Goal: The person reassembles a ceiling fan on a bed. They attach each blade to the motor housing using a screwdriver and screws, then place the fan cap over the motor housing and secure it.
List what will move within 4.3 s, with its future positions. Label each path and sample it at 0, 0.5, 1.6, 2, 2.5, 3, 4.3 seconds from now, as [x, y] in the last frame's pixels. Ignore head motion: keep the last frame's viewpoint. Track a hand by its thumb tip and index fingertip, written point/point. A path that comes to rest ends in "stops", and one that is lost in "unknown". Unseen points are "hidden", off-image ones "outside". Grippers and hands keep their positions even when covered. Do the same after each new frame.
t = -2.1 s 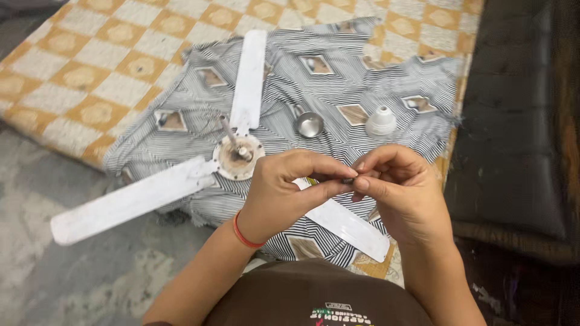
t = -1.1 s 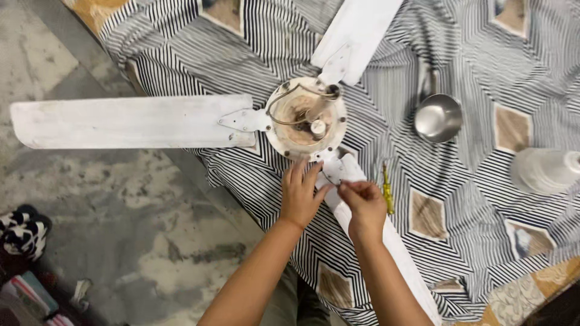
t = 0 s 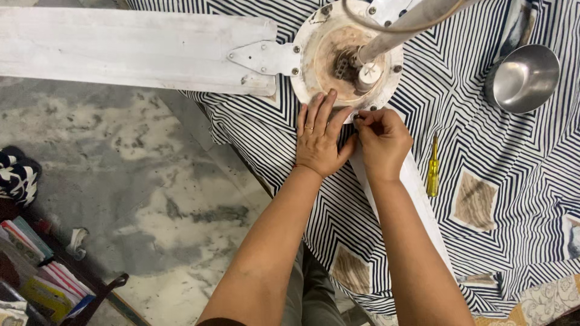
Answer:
yellow screwdriver: [433, 168] [433, 168] [432, 152] [399, 133] [388, 122] [377, 120] [374, 122]
left hand: [353, 137]/[349, 106] [353, 127]/[352, 110] [355, 116]/[349, 109] stops
right hand: [360, 121]/[368, 121] [358, 116]/[366, 114] [427, 171]/[441, 171] [409, 142]/[418, 128] [399, 131]/[406, 123] [380, 127]/[392, 120] [381, 125]/[404, 129]

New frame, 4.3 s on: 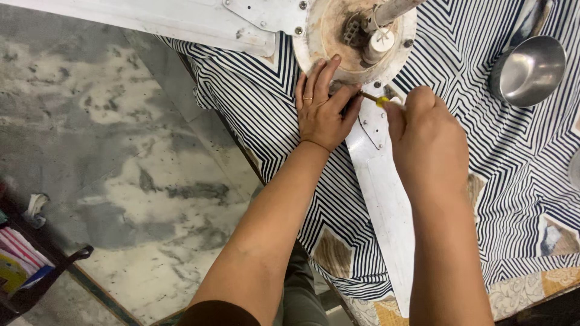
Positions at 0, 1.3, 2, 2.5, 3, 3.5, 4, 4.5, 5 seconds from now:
right hand: [389, 105]/[413, 111] [400, 100]/[422, 105] [387, 112]/[411, 106] [384, 105]/[407, 100] [392, 101]/[414, 105] [381, 100]/[403, 98] [378, 106]/[403, 104] [386, 98]/[409, 97] [391, 105]/[411, 111]

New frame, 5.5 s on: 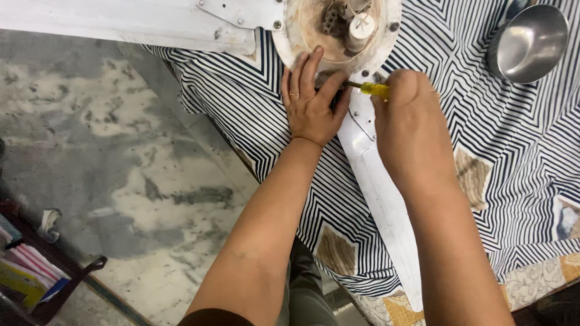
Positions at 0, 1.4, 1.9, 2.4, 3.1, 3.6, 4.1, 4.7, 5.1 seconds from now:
yellow screwdriver: [375, 90] [371, 94] [360, 99] [403, 107] [394, 150] stops
white conical fan cap: outside outside outside outside outside outside [524, 183] outside hidden
left hand: [347, 91]/[344, 78] [345, 95]/[342, 81] [344, 95]/[341, 79] [345, 92]/[342, 81] [341, 97]/[338, 69] [342, 97]/[344, 70] [394, 157]/[418, 142] outside outside
right hand: [374, 98]/[394, 91] [370, 99]/[397, 103] [364, 100]/[383, 121] [415, 123]/[429, 135] outside outside [445, 197]/[511, 167] outside outside

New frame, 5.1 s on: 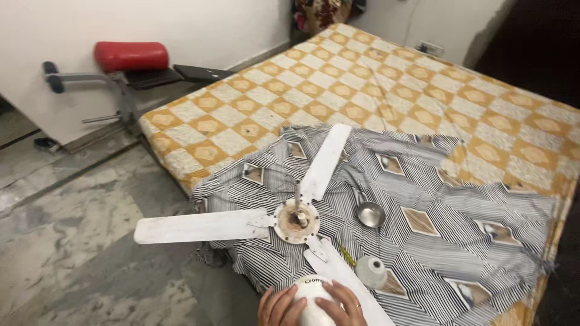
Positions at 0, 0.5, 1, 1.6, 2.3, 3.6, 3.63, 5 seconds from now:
white conical fan cap: [313, 302] [272, 266] [178, 184] [179, 177] [206, 167] [204, 145] [206, 146] [254, 157]
thin fan power wire: hidden hidden hidden [297, 194] [307, 183] [309, 176] [309, 176] hidden
left hand: [301, 309]/[299, 299] [251, 297]/[249, 245] [202, 216]/[192, 182] [204, 205]/[181, 177] [223, 199]/[199, 170] [218, 176]/[215, 149] [218, 177]/[217, 150] [256, 160]/[272, 156]
right hand: [322, 311]/[321, 298] [278, 294]/[292, 248] [252, 204]/[261, 184] [280, 183]/[283, 185] [303, 160]/[297, 161] [286, 151]/[282, 153] [287, 152]/[282, 154] [281, 184]/[282, 179]

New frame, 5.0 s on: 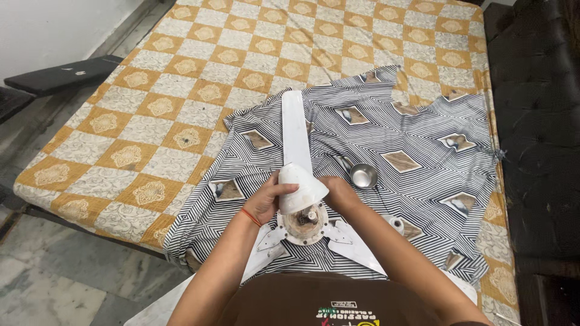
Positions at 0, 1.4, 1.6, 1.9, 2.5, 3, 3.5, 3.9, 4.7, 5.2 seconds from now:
white conical fan cap: [301, 188] [272, 215] [261, 219] [272, 231] [287, 219] [296, 208] [301, 200] [316, 193] [298, 176] [281, 174]
thin fan power wire: hidden [306, 188] [296, 186] [283, 178] [284, 183] hidden hidden hidden [319, 186] [317, 185]
left hand: [295, 187]/[295, 168] [265, 219]/[262, 193] [256, 220]/[250, 198] [269, 234]/[263, 208] [284, 227]/[282, 197] [286, 206]/[294, 184] [289, 197]/[304, 182] [297, 182]/[321, 182] [270, 167]/[292, 161] [257, 170]/[274, 162]
right hand: [315, 192]/[311, 185] [305, 199]/[309, 185] [297, 200]/[298, 181] [289, 201]/[281, 177] [291, 198]/[283, 181] [304, 198]/[296, 193] [321, 191]/[314, 189] [329, 195]/[321, 189] [316, 191]/[320, 186] [319, 188]/[321, 186]

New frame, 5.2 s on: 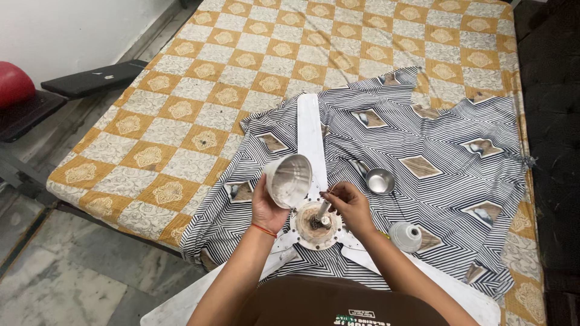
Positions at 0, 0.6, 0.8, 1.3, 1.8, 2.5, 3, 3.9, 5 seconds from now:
white conical fan cap: [288, 180] [337, 203] [339, 206] [316, 192] [320, 200] [320, 199] [338, 202] [312, 187] [311, 195]
left hand: [264, 175]/[282, 167] [333, 218]/[319, 181] [334, 222]/[324, 184] [315, 202]/[303, 178] [317, 206]/[311, 182] [318, 210]/[304, 178] [334, 222]/[331, 186] [301, 185]/[303, 171] [304, 190]/[302, 174]
right hand: [327, 195]/[329, 192] [327, 211]/[326, 200] [330, 213]/[331, 199] [325, 204]/[321, 194] [316, 212]/[316, 200] [324, 211]/[321, 204] [333, 214]/[327, 199] [326, 206]/[320, 201] [309, 205]/[311, 192]

